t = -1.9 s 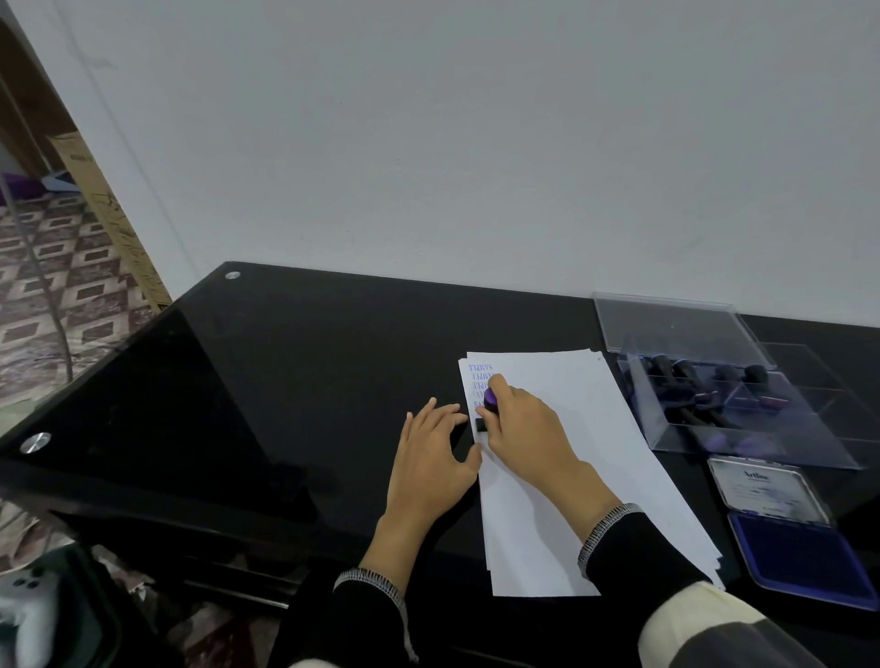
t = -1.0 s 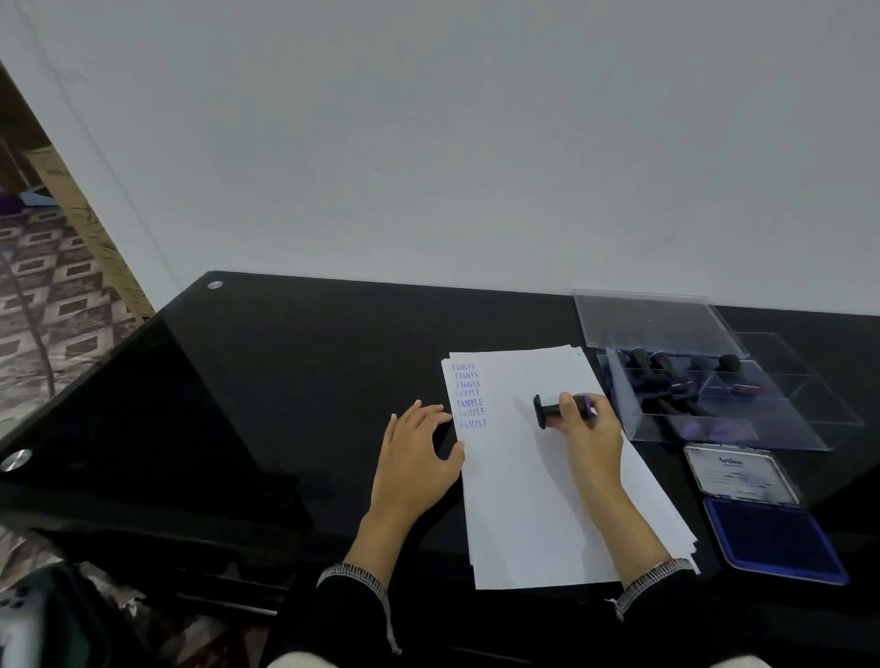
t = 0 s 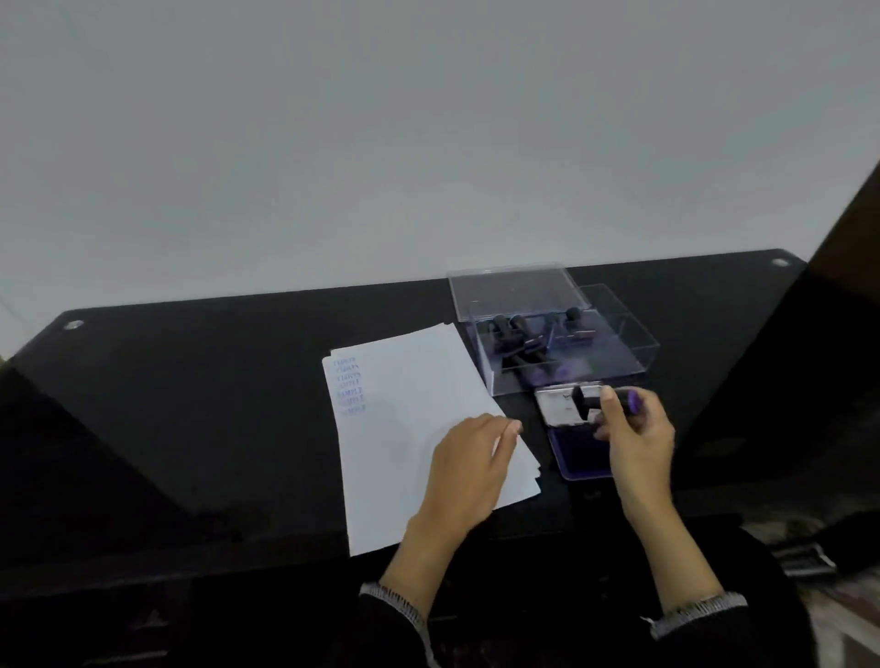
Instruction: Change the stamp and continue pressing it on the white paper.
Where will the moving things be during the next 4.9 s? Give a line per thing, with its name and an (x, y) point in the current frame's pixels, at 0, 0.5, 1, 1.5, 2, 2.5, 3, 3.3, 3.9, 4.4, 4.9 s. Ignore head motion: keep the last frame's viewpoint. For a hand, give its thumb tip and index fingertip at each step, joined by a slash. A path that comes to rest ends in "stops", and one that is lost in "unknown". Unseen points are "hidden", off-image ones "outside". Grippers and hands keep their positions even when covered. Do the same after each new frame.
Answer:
purple-topped rubber stamp: (605, 402) (639, 414) (615, 408) (604, 413) (602, 414) (601, 415) (605, 414) (605, 414) (608, 421) (580, 435) (568, 435)
left hand: (511, 421)/(522, 426) (598, 475)/(561, 410) (594, 469)/(562, 411) (577, 450)/(565, 412) (459, 372)/(473, 365) (371, 430)/(361, 397) (398, 440)/(366, 405) (399, 429)/(362, 401) (375, 428)/(354, 401) stops
right hand: (607, 388)/(607, 398) (623, 408)/(633, 417) (602, 409)/(613, 413) (594, 418)/(603, 408) (594, 420)/(600, 409) (595, 420)/(599, 410) (598, 420)/(605, 413) (598, 421)/(605, 414) (588, 423)/(601, 418) (582, 446)/(574, 436) (583, 453)/(569, 436)

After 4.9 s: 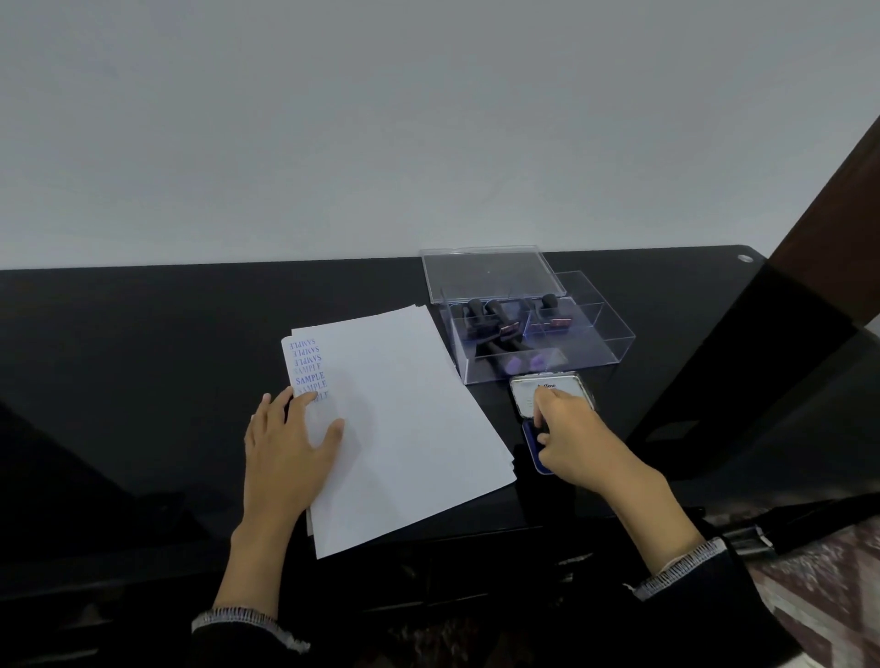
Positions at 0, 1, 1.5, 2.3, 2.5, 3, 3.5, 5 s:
purple-topped rubber stamp: (542, 427) (427, 376) (351, 360) (316, 386) stops
left hand: (336, 419)/(311, 391) (301, 416)/(289, 387) (297, 410)/(291, 383) (287, 404)/(289, 386) (290, 402)/(287, 386) (291, 406)/(287, 387) (303, 411)/(303, 400) (295, 415)/(287, 389)
right hand: (556, 445)/(543, 428) (424, 381)/(429, 362) (341, 364)/(345, 331) (311, 393)/(313, 361) (312, 393)/(313, 362) (311, 401)/(312, 366) (312, 397)/(312, 371) (298, 388)/(307, 374)

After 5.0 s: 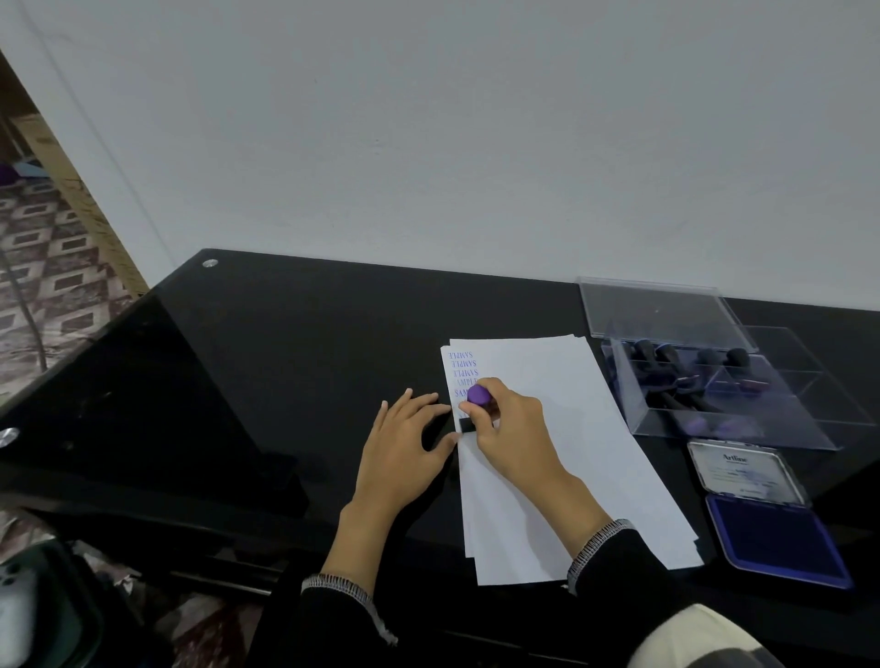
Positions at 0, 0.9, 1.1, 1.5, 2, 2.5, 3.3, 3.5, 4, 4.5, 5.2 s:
purple-topped rubber stamp: (477, 404) (478, 405) (479, 405) (477, 404) (477, 405) (478, 405) (516, 394) (527, 394) (535, 393) (767, 395) (660, 382)
left hand: (456, 428)/(448, 399) (446, 467)/(446, 466) (463, 472)/(453, 464) (484, 469)/(473, 468) (482, 484)/(461, 442) (482, 486)/(463, 440) (483, 486)/(466, 440) (483, 487)/(465, 439) (480, 476)/(471, 444) (630, 422)/(628, 388) (654, 422)/(644, 377)
right hand: (465, 402)/(473, 389) (465, 408)/(475, 387) (465, 406)/(475, 385) (465, 407)/(475, 384) (465, 405)/(475, 385) (465, 408)/(475, 385) (524, 376)/(520, 379) (544, 377)/(534, 380) (525, 402)/(536, 382) (742, 399)/(776, 379) (676, 381)/(663, 363)

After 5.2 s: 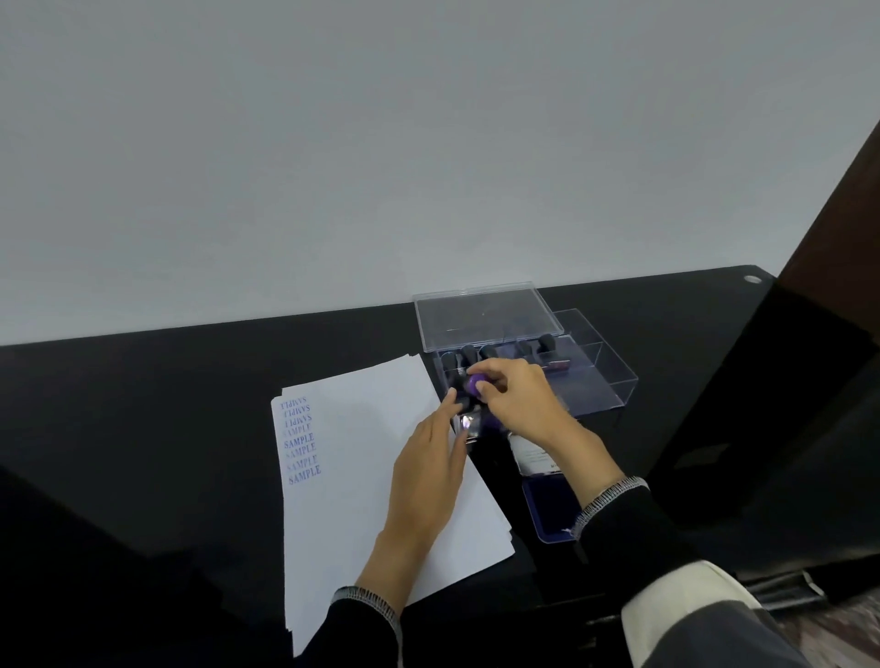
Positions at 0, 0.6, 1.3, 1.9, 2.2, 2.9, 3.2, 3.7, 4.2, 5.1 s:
purple-topped rubber stamp: (473, 386) (480, 390) (470, 409) stops
blue-topped rubber stamp: hidden hidden hidden (491, 349) (491, 321) (504, 371) (570, 397) (569, 472) (561, 482) (567, 480)
left hand: (464, 428)/(451, 387) (462, 426)/(452, 387) (461, 424)/(452, 387) (460, 427)/(455, 424) (461, 428)/(456, 433) (458, 435)/(452, 434) (461, 451)/(456, 445) (550, 536)/(530, 471) (461, 468)/(477, 456) (281, 480)/(279, 463)
right hand: (479, 383)/(468, 369) (495, 390)/(476, 380) (477, 406)/(462, 403) (492, 349)/(496, 331) (493, 328)/(498, 315) (498, 374)/(495, 373) (548, 396)/(555, 397) (548, 474)/(559, 461) (543, 486)/(552, 478) (551, 484)/(559, 479)

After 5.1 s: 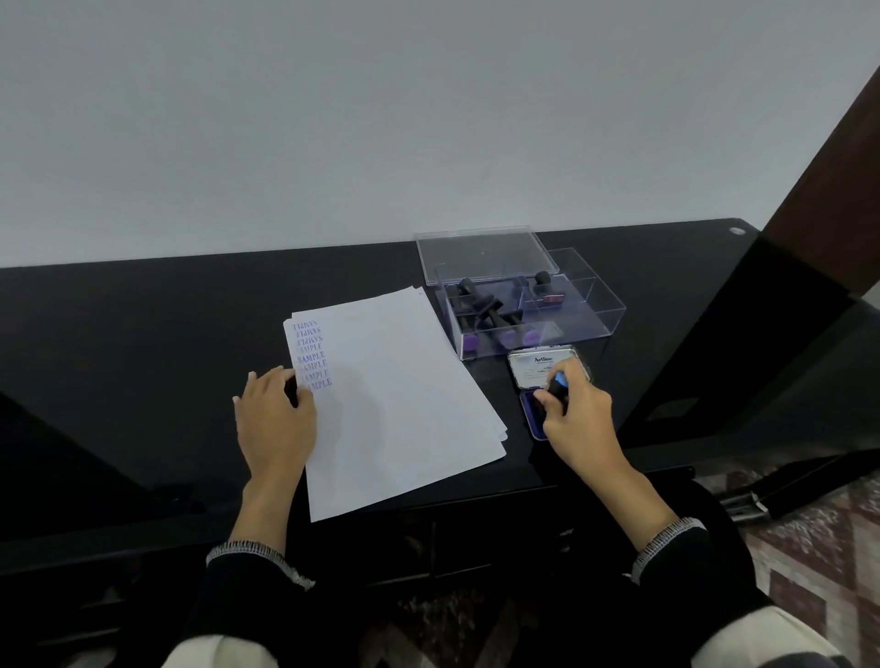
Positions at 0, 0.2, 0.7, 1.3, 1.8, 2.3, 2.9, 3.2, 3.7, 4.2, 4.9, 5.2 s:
blue-topped rubber stamp: (558, 388) (548, 388) (552, 388) (589, 377) (574, 380) (575, 384) (513, 363) (378, 357) (323, 363) (322, 373) stops
left hand: (298, 388)/(295, 375) (304, 386)/(292, 373) (302, 385)/(307, 358) (302, 386)/(295, 363) (302, 387)/(295, 365) (300, 387)/(295, 366) (293, 387)/(298, 369) (296, 402)/(297, 373) (293, 401)/(292, 377) (300, 406)/(291, 378) stops
right hand: (544, 392)/(552, 386) (542, 397)/(547, 388) (536, 392)/(543, 384) (578, 367)/(582, 358) (556, 378)/(570, 367) (558, 382)/(573, 374) (492, 368)/(508, 353) (369, 362)/(376, 340) (310, 373)/(319, 348) (311, 381)/(318, 356) (308, 386)/(315, 362) (305, 388)/(315, 368)

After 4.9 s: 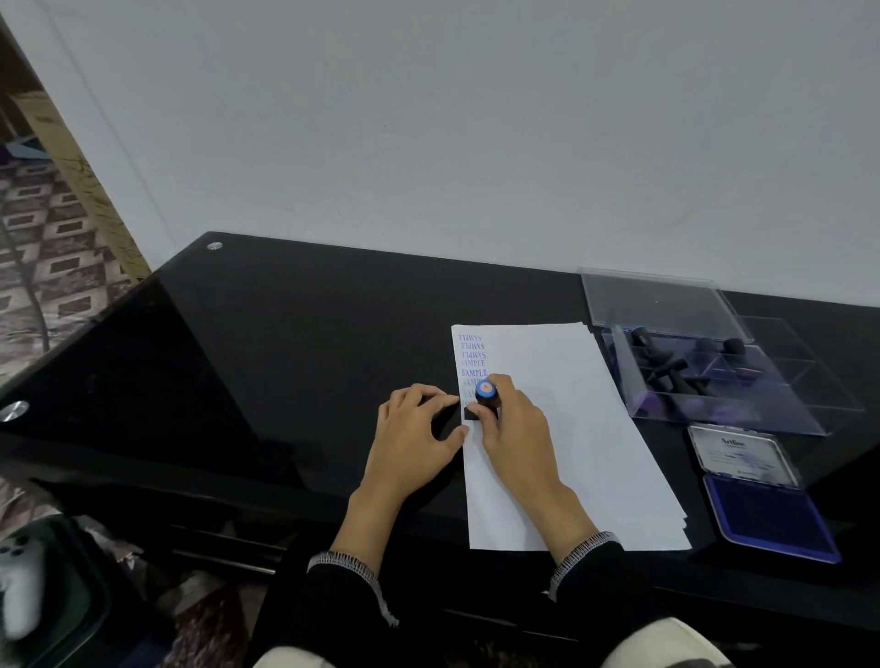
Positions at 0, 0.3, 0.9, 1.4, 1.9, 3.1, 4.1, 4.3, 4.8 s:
blue-topped rubber stamp: (484, 399) (483, 397) (486, 396) (578, 412) (571, 402) (852, 522) (824, 523) (819, 522) (828, 525)
left hand: (464, 422)/(457, 391) (460, 421)/(455, 391) (463, 421)/(457, 390) (463, 421)/(460, 394) (464, 416)/(458, 392) (746, 553)/(737, 489) (727, 513)/(726, 471) (619, 445)/(639, 436) (460, 418)/(464, 394)
right hand: (474, 403)/(484, 381) (471, 405)/(483, 387) (474, 402)/(485, 392) (569, 402)/(576, 409) (558, 398)/(569, 397) (830, 506)/(837, 509) (802, 519)/(819, 517) (798, 521)/(815, 519) (804, 520)/(822, 523)

